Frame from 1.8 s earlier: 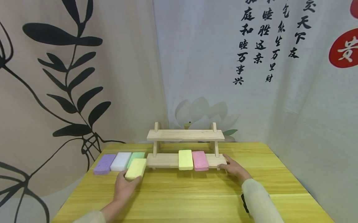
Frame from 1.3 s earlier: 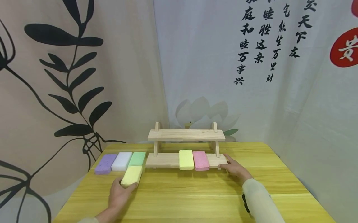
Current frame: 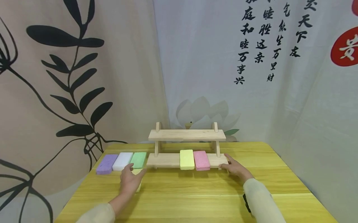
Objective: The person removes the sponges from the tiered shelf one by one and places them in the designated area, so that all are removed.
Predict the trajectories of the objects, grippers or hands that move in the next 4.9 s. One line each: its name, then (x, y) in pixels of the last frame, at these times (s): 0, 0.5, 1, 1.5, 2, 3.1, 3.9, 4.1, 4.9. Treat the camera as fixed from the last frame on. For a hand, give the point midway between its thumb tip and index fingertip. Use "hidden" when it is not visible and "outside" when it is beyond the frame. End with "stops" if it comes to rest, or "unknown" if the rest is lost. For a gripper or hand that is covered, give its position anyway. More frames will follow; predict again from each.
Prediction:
yellow sponge: (187, 159) (187, 159) (187, 159) (187, 159) (187, 159) (185, 159) (179, 158) (179, 158) (163, 158)
left hand: (136, 166) (157, 161) (168, 161) (178, 161) (183, 162) (183, 162) (176, 162) (175, 162) (159, 162)

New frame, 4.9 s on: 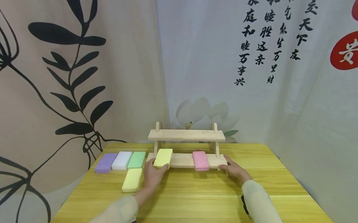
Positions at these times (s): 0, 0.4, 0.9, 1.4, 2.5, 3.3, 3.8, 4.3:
yellow sponge: (163, 158) (152, 158) (139, 158) (124, 165) (116, 175) (116, 179) stops
left hand: (159, 161) (148, 161) (134, 161) (119, 167) (110, 179) (110, 175) (123, 164) (149, 159)

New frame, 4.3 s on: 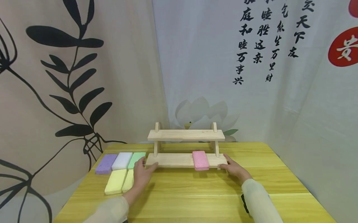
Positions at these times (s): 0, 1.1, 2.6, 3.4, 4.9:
pink sponge: (200, 160) (200, 160) (198, 159) (191, 158) (168, 157)
left hand: (148, 159) (193, 161) (196, 163) (188, 161) (166, 160)

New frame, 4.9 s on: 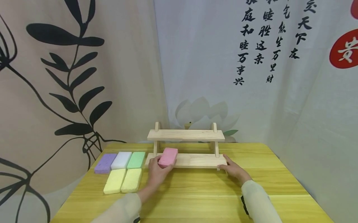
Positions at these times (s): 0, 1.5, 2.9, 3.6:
pink sponge: (168, 157) (129, 160) (97, 178) (96, 182)
left hand: (165, 160) (125, 164) (90, 180) (90, 184)

